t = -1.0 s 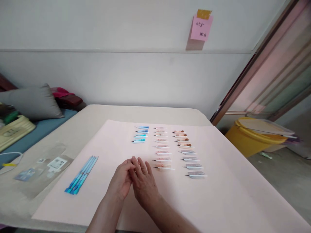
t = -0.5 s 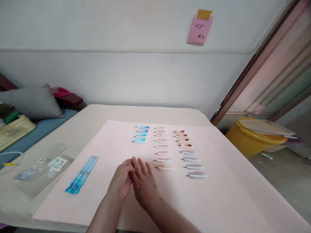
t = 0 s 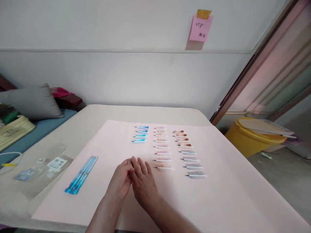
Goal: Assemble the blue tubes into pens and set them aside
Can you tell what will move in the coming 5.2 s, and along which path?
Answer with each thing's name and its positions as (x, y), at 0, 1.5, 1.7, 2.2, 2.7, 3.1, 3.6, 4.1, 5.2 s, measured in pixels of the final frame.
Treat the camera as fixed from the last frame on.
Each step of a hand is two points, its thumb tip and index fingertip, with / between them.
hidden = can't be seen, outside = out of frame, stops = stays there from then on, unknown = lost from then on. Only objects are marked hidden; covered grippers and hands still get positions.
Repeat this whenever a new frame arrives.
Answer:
left hand: (135, 170)/(135, 163) (150, 169)/(152, 168) (148, 169)/(151, 168) (147, 169)/(150, 169) (146, 169)/(151, 170) stops
right hand: (137, 179)/(128, 165) (158, 152)/(142, 157) (157, 152)/(142, 158) (155, 153)/(141, 160) (155, 154)/(141, 160) (153, 154)/(139, 161) (154, 154)/(142, 161) stops

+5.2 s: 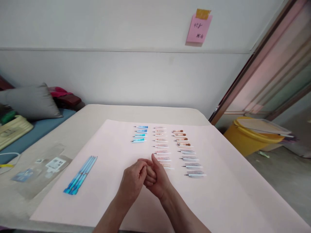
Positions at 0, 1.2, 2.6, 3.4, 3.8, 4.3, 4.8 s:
left hand: (144, 168)/(148, 169) (143, 168)/(148, 168) (145, 170)/(150, 169) (130, 158)/(132, 158) (118, 156)/(116, 154) (114, 154)/(112, 152) (113, 153)/(111, 151)
right hand: (153, 154)/(142, 161) (154, 154)/(141, 161) (154, 154)/(142, 159) (143, 161)/(137, 165) (144, 162)/(141, 162) (140, 144)/(139, 143) (137, 146)/(138, 145)

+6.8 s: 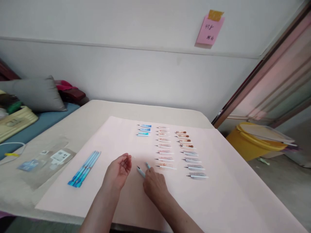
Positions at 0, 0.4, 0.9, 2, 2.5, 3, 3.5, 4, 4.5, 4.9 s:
light blue pen front tube: (141, 172) (142, 170) (141, 165) (121, 153) (124, 154) (126, 154) (139, 159) (137, 159) (115, 152) (120, 153)
thin white pen refill: hidden hidden hidden (136, 166) (137, 166) (138, 165) (145, 166) (142, 166) (122, 154) (126, 156)
left hand: (128, 157)/(127, 154) (140, 168)/(139, 169) (147, 168)/(146, 168) (120, 150)/(119, 150) (124, 151)/(123, 150) (127, 151)/(126, 151) (141, 156)/(141, 157) (139, 155)/(138, 158) (115, 150)/(114, 150) (120, 152)/(118, 151)
right hand: (149, 178)/(147, 176) (148, 178)/(145, 178) (148, 174)/(145, 171) (147, 177)/(143, 177) (148, 176)/(143, 176) (148, 174)/(145, 175) (148, 170)/(147, 169) (145, 169)/(146, 170) (154, 168)/(153, 168) (147, 168)/(146, 168)

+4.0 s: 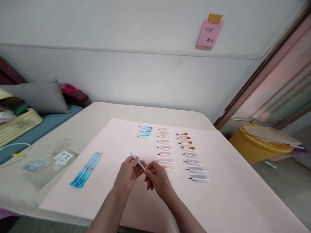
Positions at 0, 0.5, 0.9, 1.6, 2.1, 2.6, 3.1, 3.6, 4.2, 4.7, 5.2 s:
light blue pen front tube: (138, 161) (116, 153) (121, 154) (132, 159) (127, 154) (120, 150) (123, 149) (129, 151) (132, 151) (135, 152) (132, 152)
teal blue pen rear barrel: (149, 168) (150, 168) (143, 167) (139, 161) (141, 159) (136, 162) (138, 164) (139, 162) (141, 166) (140, 162) (138, 163)
thin white pen refill: (143, 168) (123, 156) (127, 158) (136, 167) (131, 160) (127, 154) (129, 156) hidden hidden hidden hidden
left hand: (140, 157)/(139, 159) (116, 152)/(115, 152) (121, 153)/(119, 153) (134, 157)/(132, 157) (128, 151)/(127, 151) (121, 148)/(120, 148) (125, 147)/(123, 147) (132, 148)/(130, 149) (133, 149)/(133, 150) (137, 151)/(138, 152) (137, 152)/(136, 155)
right hand: (145, 171)/(147, 172) (155, 170)/(154, 170) (148, 170)/(147, 169) (145, 165)/(142, 165) (143, 163)/(141, 164) (141, 168)/(138, 169) (142, 168)/(140, 170) (143, 167)/(141, 172) (142, 169)/(141, 171) (141, 164)/(139, 170) (140, 165)/(138, 174)

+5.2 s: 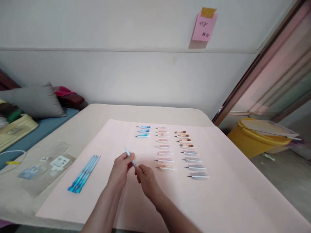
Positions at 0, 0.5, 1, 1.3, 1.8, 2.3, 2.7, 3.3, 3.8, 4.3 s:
teal blue pen rear barrel: (135, 165) (136, 165) (135, 165) (136, 165) (137, 167) (137, 168) (138, 169) (138, 172) (141, 173) (138, 176)
left hand: (134, 153)/(134, 156) (133, 153)/(133, 154) (133, 153)/(132, 152) (133, 153)/(132, 150) (133, 152)/(132, 149) (133, 153)/(131, 149) (133, 153)/(130, 148) (131, 153)/(129, 151) (132, 153)/(131, 149) (126, 150)/(125, 151)

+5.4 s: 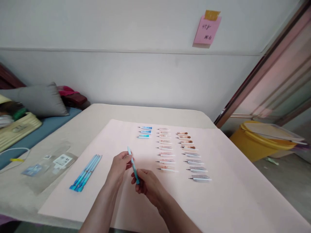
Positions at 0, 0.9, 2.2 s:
left hand: (134, 154)/(133, 154) (130, 155)/(131, 153) (104, 160)/(104, 162)
right hand: (138, 168)/(133, 176) (131, 185)/(130, 173) (136, 178)/(133, 174)

